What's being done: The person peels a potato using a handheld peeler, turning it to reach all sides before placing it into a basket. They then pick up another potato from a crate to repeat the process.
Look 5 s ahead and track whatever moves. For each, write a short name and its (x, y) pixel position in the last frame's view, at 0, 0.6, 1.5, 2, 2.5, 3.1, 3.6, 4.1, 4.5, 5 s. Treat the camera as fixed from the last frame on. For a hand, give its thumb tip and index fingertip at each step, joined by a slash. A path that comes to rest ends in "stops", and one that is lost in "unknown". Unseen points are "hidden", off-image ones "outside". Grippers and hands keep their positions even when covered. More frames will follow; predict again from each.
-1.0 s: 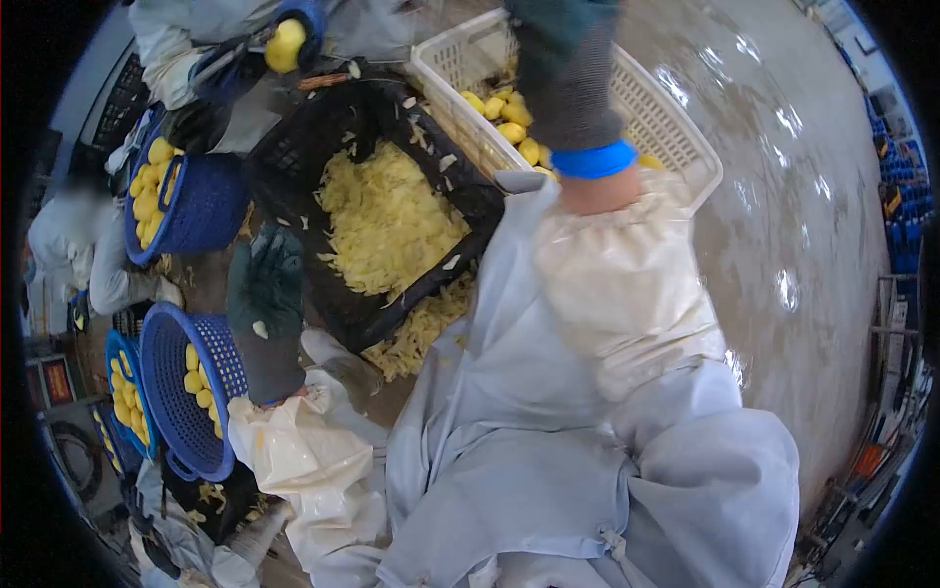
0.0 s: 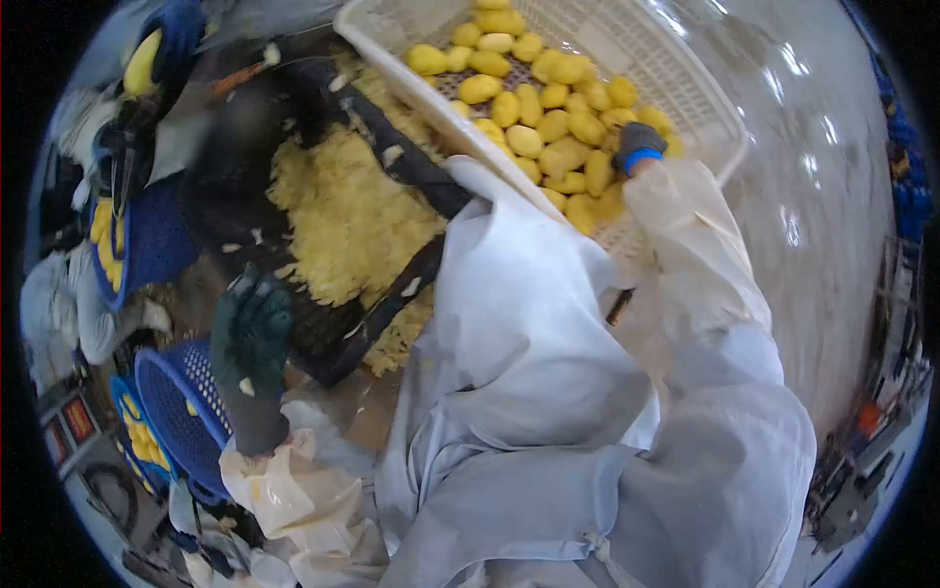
large yellow potato: hidden hidden (381, 30) (161, 382) (192, 388) (213, 383) (232, 378) (235, 372) (208, 392) (220, 380)
metal handheld peeler: hidden hidden (560, 102) (213, 387) (172, 400) (170, 268) (168, 293) (178, 290) (177, 272) (178, 285)
left hand: (237, 333)/(244, 281) (213, 310)/(236, 305) (176, 363)/(193, 349) (141, 405)/(141, 358) (151, 392)/(168, 353) unknown
right hand: (616, 153)/(627, 134) (563, 174)/(563, 168) (394, 45)/(409, 25) (115, 340)/(137, 330) (141, 380)/(134, 369) (122, 236)/(151, 232) (110, 250)/(139, 251) (137, 236)/(158, 250) (144, 227)/(166, 240) (150, 263)/(163, 259)

